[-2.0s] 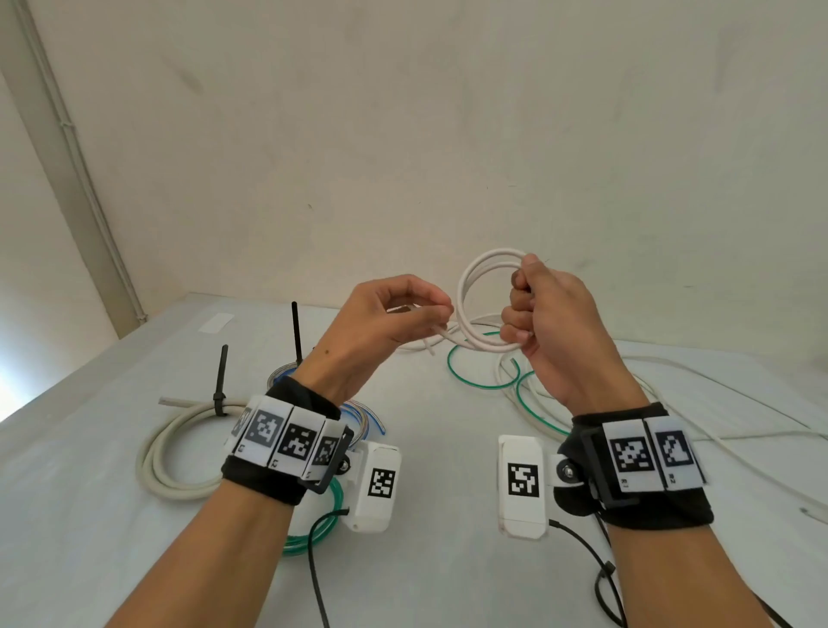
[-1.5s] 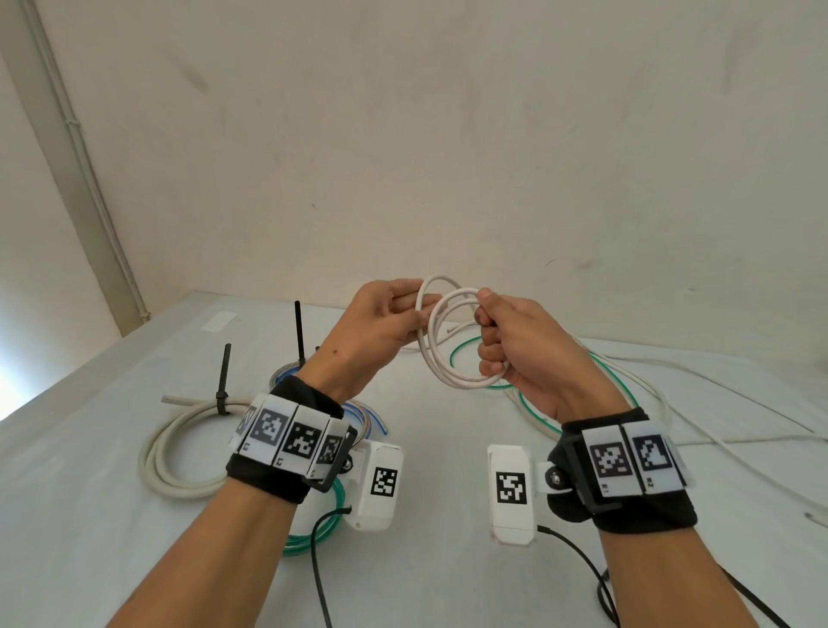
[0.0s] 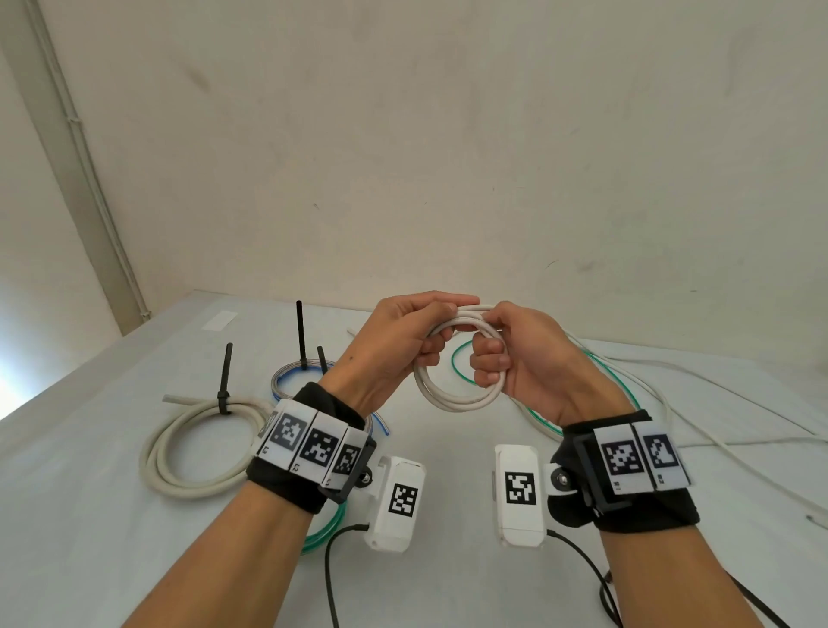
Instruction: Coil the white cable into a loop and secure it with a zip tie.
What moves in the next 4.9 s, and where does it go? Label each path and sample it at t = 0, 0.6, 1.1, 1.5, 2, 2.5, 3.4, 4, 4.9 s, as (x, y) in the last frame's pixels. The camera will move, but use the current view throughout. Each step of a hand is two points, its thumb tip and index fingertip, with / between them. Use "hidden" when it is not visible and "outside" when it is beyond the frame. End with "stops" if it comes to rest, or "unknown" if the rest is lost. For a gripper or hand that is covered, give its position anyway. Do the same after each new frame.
short white cable: (461, 361) (453, 356) (456, 351) (457, 343) (469, 331) (495, 314) (460, 296) (437, 365) (454, 347)
left hand: (448, 311)/(474, 306) (433, 307)/(460, 316) (438, 301)/(466, 306) (434, 293)/(461, 297) (435, 285)/(463, 283) (479, 334)/(480, 341) (432, 278)/(435, 300) (417, 252)/(440, 330) (430, 292)/(432, 322)
right hand: (485, 323)/(472, 328) (467, 333)/(449, 338) (474, 318)/(474, 316) (469, 303)/(480, 307) (478, 300)/(464, 309) (520, 269)/(516, 295) (496, 269)/(488, 298) (440, 331)/(413, 299) (464, 305)/(472, 330)

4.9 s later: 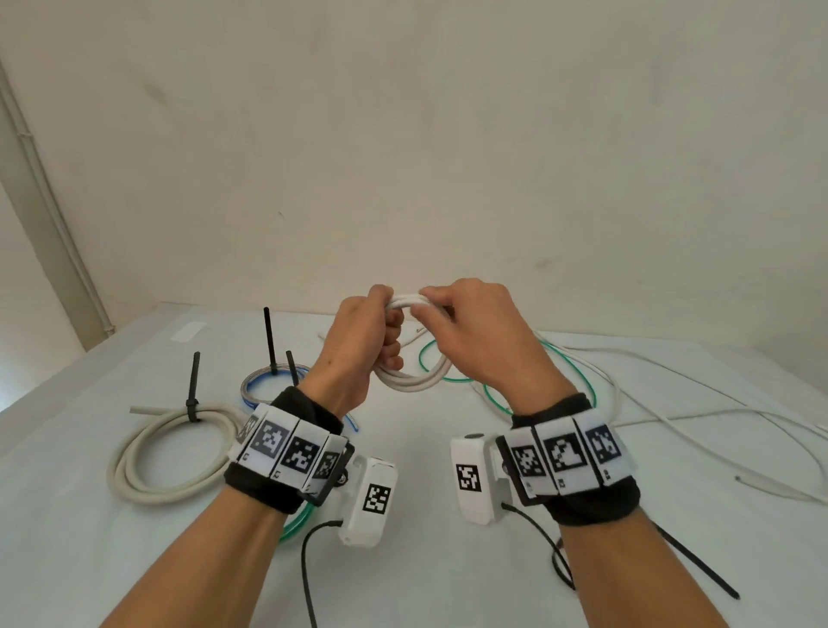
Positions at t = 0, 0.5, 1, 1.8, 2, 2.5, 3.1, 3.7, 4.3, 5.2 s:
short white cable: (413, 343) (475, 355) (446, 417) (443, 415) (433, 398) (400, 338) (405, 350) (413, 366) stops
black zip tie: hidden hidden hidden (532, 445) (509, 385) (452, 307) (415, 298) (432, 322) (440, 322) (439, 327)
left hand: (388, 293)/(390, 321) (443, 300)/(463, 335) (435, 357)/(434, 389) (428, 359)/(431, 387) (415, 345)/(422, 371) (373, 297)/(387, 318) (399, 297)/(409, 320) (421, 307)/(429, 315) (428, 313)/(435, 322) (427, 313)/(435, 319)
right hand: (420, 303)/(429, 327) (479, 303)/(482, 333) (548, 469)/(578, 476) (532, 418)/(551, 433) (525, 359)/(526, 386) (477, 274)/(468, 293) (435, 299)/(429, 316) (449, 294)/(442, 325) (448, 303)/(443, 310) (452, 305)/(448, 311)

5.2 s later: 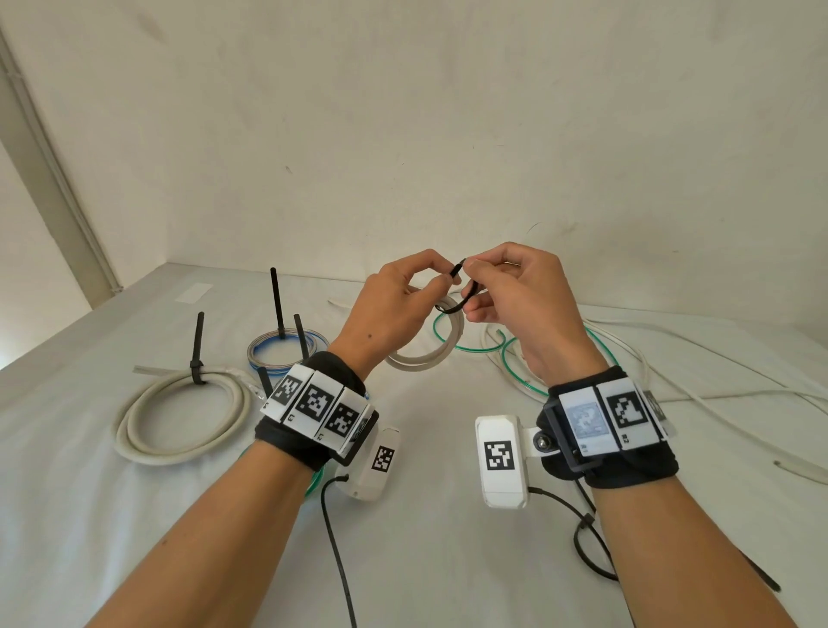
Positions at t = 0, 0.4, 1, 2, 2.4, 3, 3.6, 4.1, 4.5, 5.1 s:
short white cable: (424, 333) (421, 329) (424, 315) (429, 334) (433, 331) (435, 337) (433, 343) (434, 329) (440, 332) (434, 335)
black zip tie: (457, 290) (455, 292) (459, 299) (445, 294) (444, 299) (457, 300) (461, 287) (469, 268) stops
left hand: (444, 274)/(452, 281) (447, 274)/(453, 284) (453, 273)/(455, 281) (442, 279)/(451, 294) (443, 275)/(440, 301) (464, 271)/(455, 288) (456, 285)/(457, 293) (438, 271)/(452, 272) (453, 269)/(454, 280) (463, 273)/(462, 284)
right hand: (473, 265)/(467, 272) (468, 265)/(464, 273) (464, 266)/(464, 279) (469, 265)/(464, 271) (468, 264)/(463, 275) (478, 267)/(474, 271) (487, 251)/(480, 255) (478, 250)/(477, 267) (477, 248)/(474, 259) (470, 250)/(466, 258)

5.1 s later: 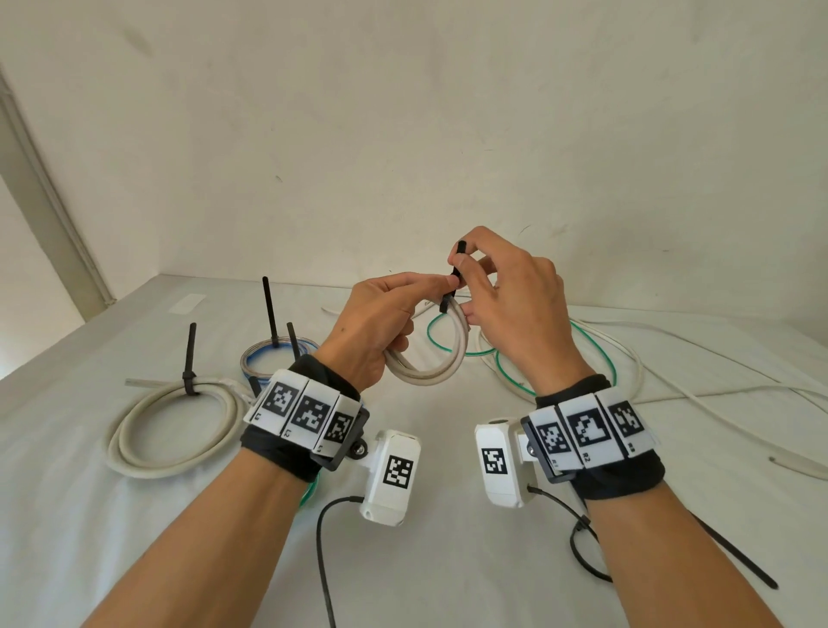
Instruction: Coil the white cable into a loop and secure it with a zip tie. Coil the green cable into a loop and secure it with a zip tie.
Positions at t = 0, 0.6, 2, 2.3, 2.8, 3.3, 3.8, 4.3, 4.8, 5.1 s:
short white cable: (426, 341) (430, 351) (449, 355) (444, 352) (415, 317) (354, 314) (216, 334) (226, 343) (174, 370) (174, 370)
black zip tie: (454, 277) (457, 282) (458, 284) (453, 278) (406, 246) (356, 250) (207, 292) (215, 301) (205, 306) (198, 309)
left hand: (453, 277)/(452, 288) (451, 297)/(455, 300) (459, 299)/(468, 308) (459, 303)/(471, 305) (394, 288)/(413, 274) (326, 303)/(331, 298) (198, 324)/(191, 329) (220, 338)/(204, 355) (322, 284)/(311, 303) (435, 305)/(432, 326)
right hand: (459, 254)/(455, 263) (469, 247)/(466, 256) (457, 271)/(450, 274) (454, 262)/(447, 262) (439, 298)/(428, 309) (416, 304)/(419, 320) (396, 326)/(397, 346) (396, 329)/(397, 347) (439, 284)/(440, 307) (500, 328)/(509, 343)

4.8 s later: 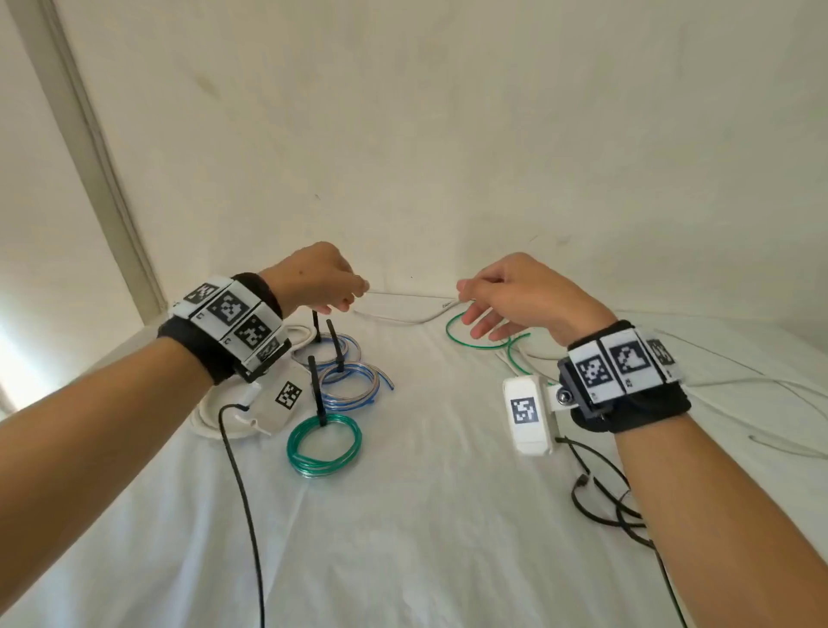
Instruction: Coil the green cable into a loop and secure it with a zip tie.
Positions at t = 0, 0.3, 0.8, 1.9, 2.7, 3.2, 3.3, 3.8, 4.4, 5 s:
green cable: (507, 341) (507, 341) (545, 341) (577, 345) (533, 251) (501, 275) (509, 288) (472, 304) (471, 298) (473, 307)
left hand: (363, 283)/(353, 300) (459, 298)/(456, 316) (497, 333)/(495, 350) (490, 284)/(507, 309) (477, 298)/(499, 330) (441, 265)/(456, 265) (426, 252)/(442, 251) (417, 220)/(439, 222) (412, 234)/(422, 233) (426, 235)/(415, 244)
right hand: (462, 282)/(462, 302) (512, 321)/(519, 333) (555, 371)/(548, 369) (533, 279)/(566, 247) (487, 252)/(481, 238) (465, 269)/(474, 242) (459, 280)/(465, 269) (440, 298)/(434, 316) (422, 320)/(437, 319) (438, 324)/(467, 337)

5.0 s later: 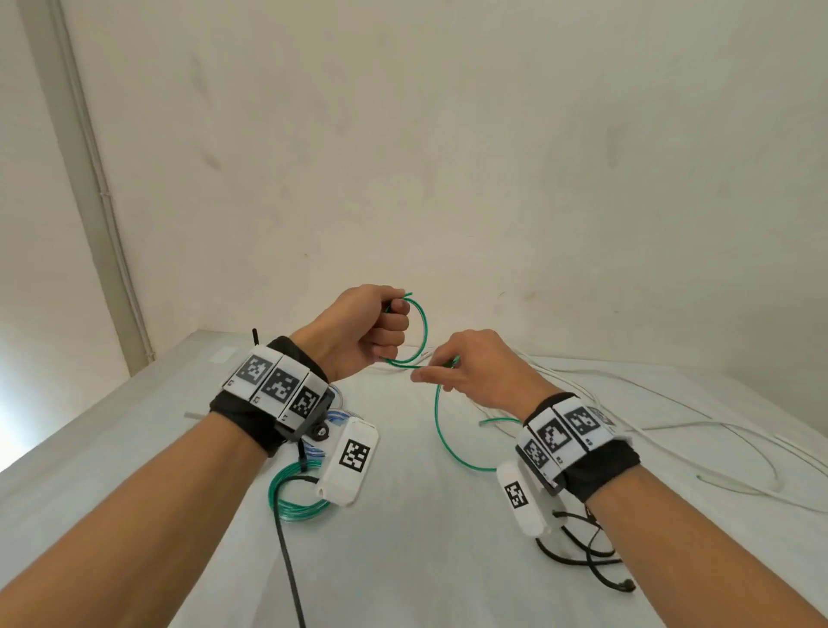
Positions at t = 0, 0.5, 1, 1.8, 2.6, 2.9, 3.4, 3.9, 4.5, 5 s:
green cable: (427, 365) (435, 368) (410, 344) (436, 347) (415, 355) (407, 353) (407, 350) (406, 338) (434, 349) (426, 370)
left hand: (401, 297)/(391, 306) (420, 333)/(407, 339) (414, 345)/(409, 360) (407, 355)/(435, 361) (389, 331)/(409, 328) (398, 325)/(421, 324) (385, 299)/(400, 301) (391, 297)/(384, 308) (423, 345)/(416, 357) (420, 348)/(430, 376)
right hand: (412, 374)/(438, 386) (460, 315)/(472, 298) (450, 290)/(441, 301) (477, 292)/(474, 295) (441, 371)/(436, 400) (413, 347)/(412, 372) (400, 360)/(394, 392) (435, 357)/(426, 363) (471, 316)/(475, 313) (447, 298)/(420, 308)

